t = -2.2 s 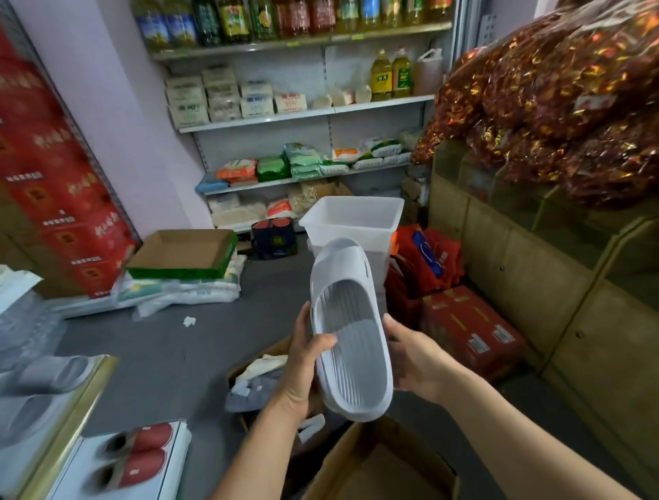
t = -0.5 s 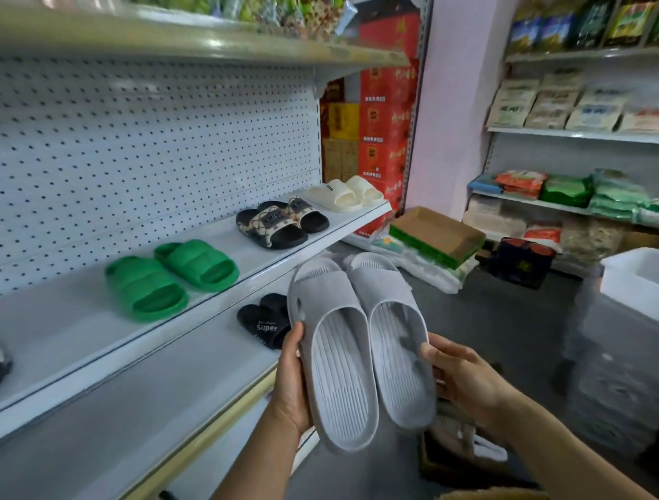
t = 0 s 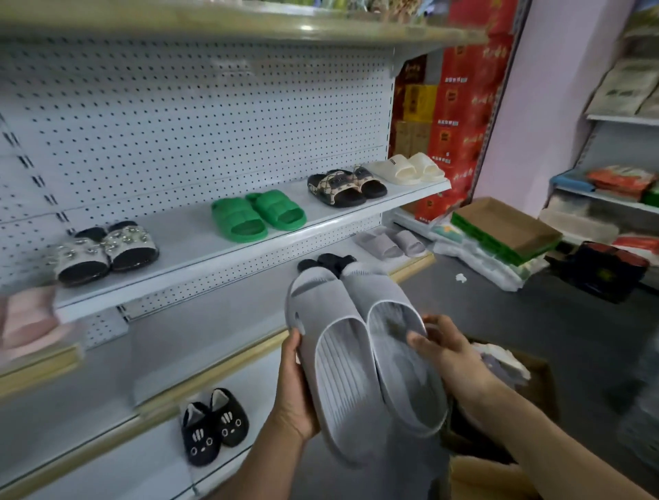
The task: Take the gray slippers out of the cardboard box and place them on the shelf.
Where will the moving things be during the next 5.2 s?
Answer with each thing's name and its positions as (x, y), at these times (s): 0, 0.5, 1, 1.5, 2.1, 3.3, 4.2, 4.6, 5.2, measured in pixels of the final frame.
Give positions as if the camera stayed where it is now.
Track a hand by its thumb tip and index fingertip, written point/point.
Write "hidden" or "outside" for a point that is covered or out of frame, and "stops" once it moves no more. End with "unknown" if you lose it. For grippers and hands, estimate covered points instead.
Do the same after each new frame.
gray rubber slide slipper: (335, 361) (150, 441) outside outside outside outside outside outside hidden
gray rubber slide slipper: (396, 345) (218, 390) outside outside outside outside outside outside outside
left hand: (305, 326)/(348, 336) (73, 399)/(154, 379) outside outside outside outside outside unknown
right hand: (408, 334)/(409, 324) (240, 372)/(250, 355) outside outside outside outside outside outside outside

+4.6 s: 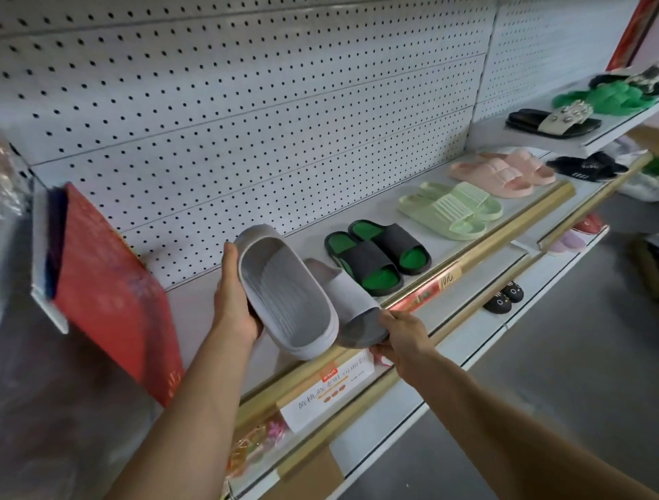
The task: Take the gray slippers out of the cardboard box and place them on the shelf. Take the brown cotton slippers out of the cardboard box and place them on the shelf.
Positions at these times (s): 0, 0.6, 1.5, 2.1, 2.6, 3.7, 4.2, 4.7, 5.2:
gray rubber slide slipper: (285, 292) (277, 323) (333, 284) (304, 296) (307, 276) hidden hidden hidden hidden
gray rubber slide slipper: (348, 304) (326, 338) (294, 318) (273, 323) (270, 309) hidden hidden hidden hidden
left hand: (236, 239)/(262, 254) (269, 266)/(284, 274) (314, 343)/(290, 284) (299, 333)/(275, 284) (377, 259)/(372, 252) outside outside outside outside
right hand: (382, 317)/(374, 322) (351, 268)/(342, 285) (363, 308)/(363, 311) (347, 312)/(347, 341) (452, 276)/(438, 296) outside outside outside outside

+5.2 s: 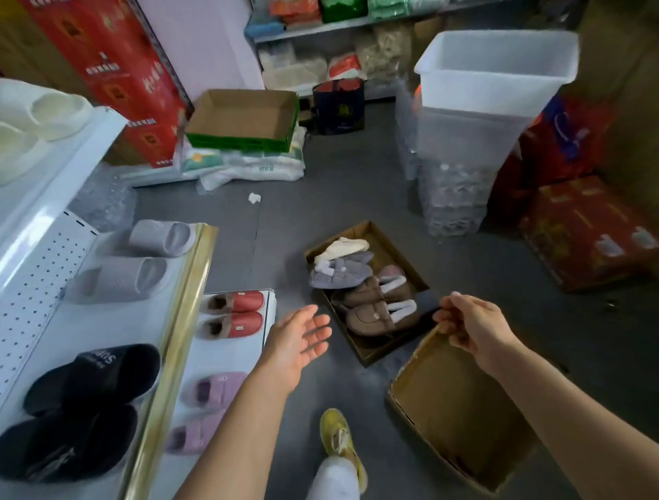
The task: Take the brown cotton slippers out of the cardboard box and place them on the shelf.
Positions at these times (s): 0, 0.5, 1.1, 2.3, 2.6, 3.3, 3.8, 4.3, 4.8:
brown cotton slipper: (381, 316) (381, 316) (381, 316) (375, 312) (361, 329) (332, 363) (325, 383) outside outside
brown cotton slipper: (376, 291) (376, 291) (376, 291) (378, 293) (383, 295) (350, 316) (345, 319) (328, 396) outside
left hand: (316, 311)/(318, 312) (321, 271)/(324, 271) (338, 285)/(340, 286) (363, 302)/(362, 315) (338, 313)/(345, 324) (283, 350)/(304, 345) (259, 390)/(278, 370) outside outside
right hand: (453, 295)/(438, 306) (388, 264)/(379, 271) (398, 291)/(393, 293) (400, 289)/(404, 288) (410, 304)/(411, 301) (395, 337)/(390, 329) (405, 335)/(394, 323) (387, 351)/(374, 342) outside/(268, 484)

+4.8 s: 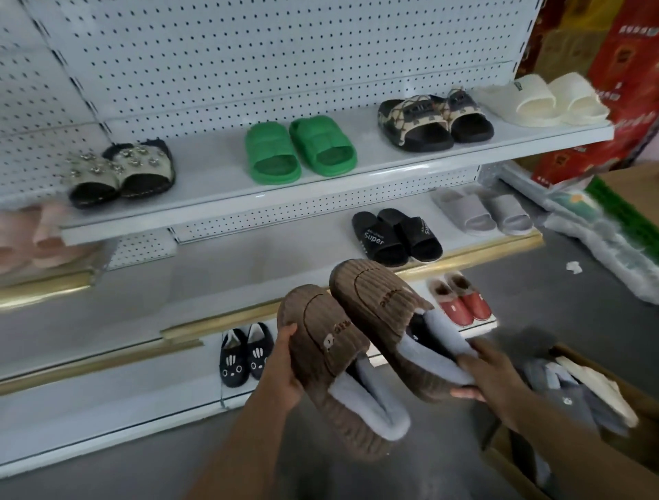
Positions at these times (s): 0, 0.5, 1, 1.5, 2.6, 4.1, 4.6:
brown cotton slipper: (340, 366) (243, 327) (233, 318) (247, 292) (315, 283) (300, 254) (300, 254)
brown cotton slipper: (399, 325) (274, 284) (238, 263) (248, 252) (248, 252) (254, 251) (259, 246)
left hand: (303, 320)/(315, 332) (217, 295)/(233, 307) (201, 297)/(224, 305) (212, 286)/(229, 283) (237, 279)/(226, 274) (264, 244)/(258, 238) (341, 274)/(344, 276)
right hand: (455, 359)/(455, 344) (322, 301)/(322, 298) (290, 264)/(291, 262) (289, 273)/(277, 298) (332, 287)/(329, 280) (319, 262)/(326, 254) (395, 297)/(391, 287)

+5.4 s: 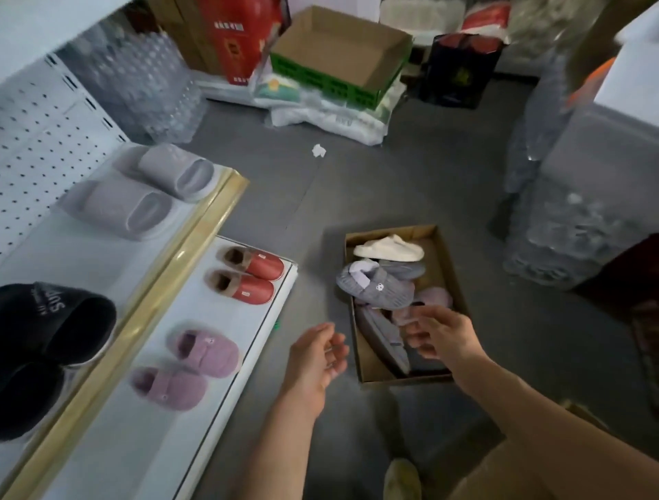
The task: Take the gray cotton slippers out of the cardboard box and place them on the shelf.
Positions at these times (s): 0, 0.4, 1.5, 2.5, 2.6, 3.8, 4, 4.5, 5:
gray ribbed cotton slipper: (375, 286) (375, 286) (373, 283) (362, 287) (360, 287) (320, 291) (299, 313) (172, 449) outside
gray ribbed cotton slipper: (402, 270) (402, 270) (402, 270) (393, 274) (395, 277) (392, 266) (375, 280) (263, 408) outside
left hand: (333, 329)/(335, 327) (365, 281)/(369, 283) (379, 294)/(373, 302) (360, 289)/(357, 294) (358, 289)/(354, 295) (317, 315)/(315, 303) (292, 349)/(293, 331) outside/(152, 478) unknown
right hand: (419, 316)/(410, 320) (433, 287)/(427, 287) (410, 295)/(409, 301) (410, 272)/(412, 275) (410, 284)/(412, 284) (429, 303)/(416, 286) (416, 322)/(402, 302) (332, 463)/(319, 427) outside

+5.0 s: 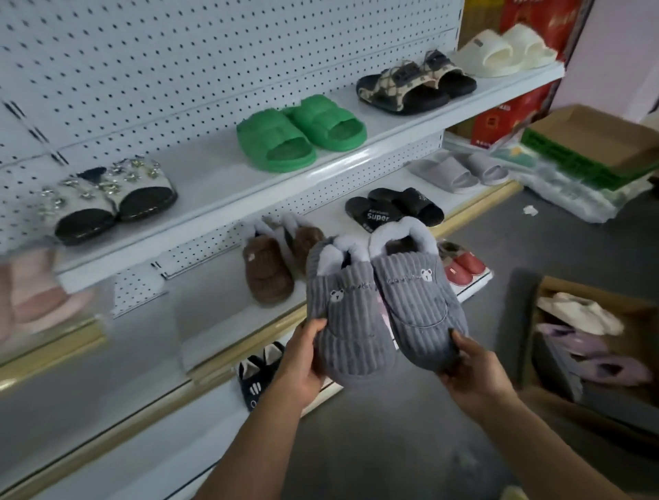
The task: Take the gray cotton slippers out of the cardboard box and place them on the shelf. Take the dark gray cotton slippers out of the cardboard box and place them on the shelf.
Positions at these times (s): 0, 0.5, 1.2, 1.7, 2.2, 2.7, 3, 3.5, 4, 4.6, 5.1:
gray ribbed cotton slipper: (348, 309) (241, 359) (186, 371) (199, 343) (192, 334) (186, 335) (184, 339) (184, 339) (184, 339) hidden hidden
gray ribbed cotton slipper: (415, 294) (296, 321) (231, 332) (239, 318) (224, 299) (221, 302) (221, 302) (221, 302) (221, 302) hidden hidden
left hand: (328, 321)/(333, 316) (218, 389)/(234, 379) (163, 387)/(175, 377) (173, 357)/(185, 353) (173, 354)/(174, 354) (165, 356)/(167, 359) (165, 362)/(167, 360) (308, 315)/(315, 316) (495, 284)/(504, 288) (599, 250)/(606, 249) (617, 284)/(626, 286)
right hand: (447, 334)/(440, 328) (327, 354)/(324, 345) (256, 352)/(255, 354) (254, 342)/(261, 340) (236, 321)/(254, 317) (242, 329)/(262, 314) (259, 335)/(269, 319) (401, 309)/(407, 294) outside outside outside

